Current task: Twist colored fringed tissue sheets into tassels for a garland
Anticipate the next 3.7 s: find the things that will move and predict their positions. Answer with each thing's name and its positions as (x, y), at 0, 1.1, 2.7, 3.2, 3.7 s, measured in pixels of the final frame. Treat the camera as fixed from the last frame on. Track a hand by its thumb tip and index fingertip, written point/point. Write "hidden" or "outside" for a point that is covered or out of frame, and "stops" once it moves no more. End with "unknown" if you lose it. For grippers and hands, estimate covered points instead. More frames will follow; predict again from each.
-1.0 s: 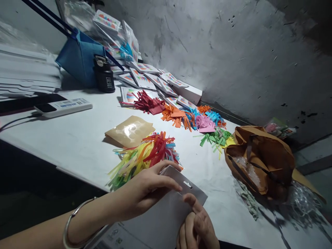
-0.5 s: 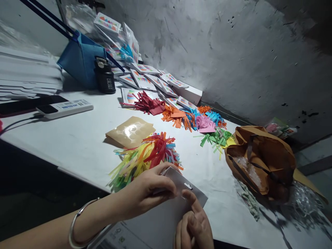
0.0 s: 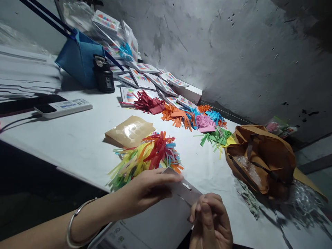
white garland box with colorful print: (150, 224) (155, 218) hidden hidden (56, 157)
multicolored fringed tissue bundle: (145, 156) (145, 156) (145, 156) (145, 156) (154, 159)
left hand: (169, 192)/(184, 181) (169, 183)/(184, 177) unknown

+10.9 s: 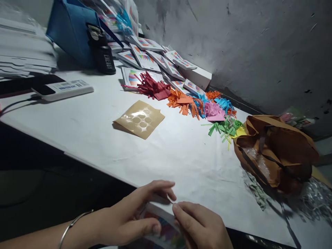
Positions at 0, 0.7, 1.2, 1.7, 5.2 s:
white garland box with colorful print: (158, 228) (157, 223) (166, 238) (176, 237) hidden
tan sheets of clear round stickers: (139, 119) (139, 119) (139, 119) (139, 119) (134, 132)
left hand: (157, 225)/(172, 187) (168, 217)/(170, 177) (193, 236)/(188, 245) (196, 228)/(198, 242) (99, 132)/(107, 127)

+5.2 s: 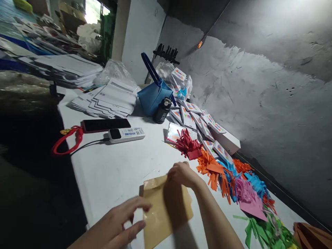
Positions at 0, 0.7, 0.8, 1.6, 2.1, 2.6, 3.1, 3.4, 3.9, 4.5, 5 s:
tan sheets of clear round stickers: (166, 207) outside outside outside outside outside outside outside outside outside outside
left hand: (145, 213)/(150, 198) (167, 221)/(169, 217) (168, 228)/(173, 214) (171, 228)/(173, 232) (172, 226)/(170, 239) (171, 226)/(169, 241) (170, 228)/(167, 241) (172, 227)/(167, 240) (169, 238)/(171, 236) (176, 243)/outside outside
right hand: (173, 181)/(167, 179) (178, 232)/(173, 221) (178, 229)/(173, 229) (179, 230)/(173, 232) (178, 238)/(173, 233) (181, 236)/(176, 234) (178, 238)/(173, 230) (176, 248)/(167, 242) (177, 242)/(175, 247) outside (185, 248)/outside

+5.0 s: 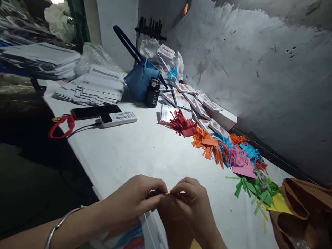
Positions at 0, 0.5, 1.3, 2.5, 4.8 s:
white garland box with colorful print: (132, 235) (132, 230) (133, 229) outside hidden
tan sheets of clear round stickers: (178, 225) (174, 220) (173, 217) (170, 161) (170, 161)
left hand: (161, 198)/(166, 202) (163, 189)/(165, 196) (164, 186)/(163, 194) outside unknown
right hand: (174, 197)/(169, 197) (170, 189)/(167, 193) (170, 191)/(165, 199) outside unknown

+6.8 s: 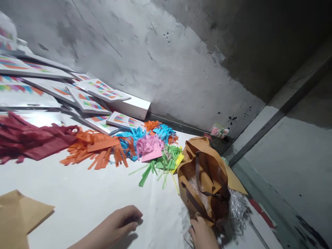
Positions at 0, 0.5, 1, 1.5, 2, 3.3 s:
yellow fringed tissue sheets: (178, 161) (179, 162) (171, 167) (140, 218) (127, 245) outside
right hand: (194, 230)/(188, 227) (182, 159)/(184, 158) (180, 152)/(179, 156) (143, 206)/(141, 193) (134, 242)/(131, 239) outside

